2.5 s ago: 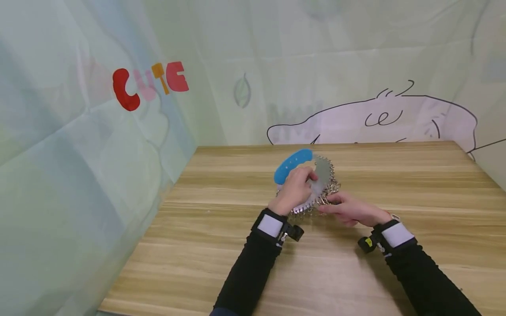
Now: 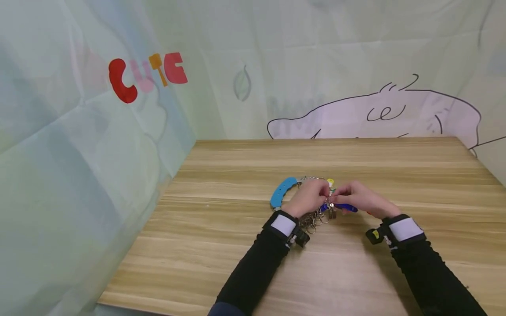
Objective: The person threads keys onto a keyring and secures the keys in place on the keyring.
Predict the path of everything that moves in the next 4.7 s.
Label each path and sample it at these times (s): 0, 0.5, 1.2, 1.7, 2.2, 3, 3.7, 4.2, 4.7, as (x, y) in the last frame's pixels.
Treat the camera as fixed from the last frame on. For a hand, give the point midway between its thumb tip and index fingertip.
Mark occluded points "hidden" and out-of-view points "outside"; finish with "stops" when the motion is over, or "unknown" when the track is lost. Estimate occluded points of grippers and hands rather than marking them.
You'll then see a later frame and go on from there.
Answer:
right hand: (321, 201) (319, 199) (319, 198) (319, 196) (318, 196) (318, 195) (319, 197) (318, 196) (319, 191)

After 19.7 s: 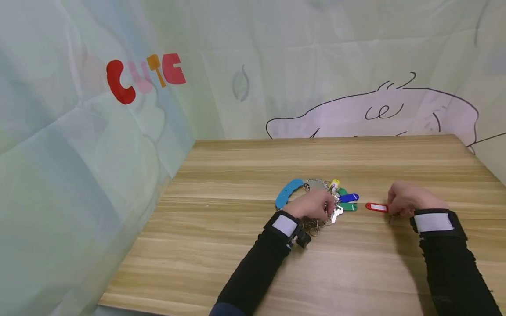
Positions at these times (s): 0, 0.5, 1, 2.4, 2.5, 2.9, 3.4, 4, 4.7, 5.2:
key with red tag: (378, 207) (368, 199) (360, 187) (342, 208) (343, 209) (345, 208) (342, 209) stops
left hand: (316, 215) (316, 216) (320, 197) (317, 198) (317, 197) (318, 194) (317, 194) (315, 194) stops
right hand: (378, 211) (360, 194) (342, 177) (320, 199) stops

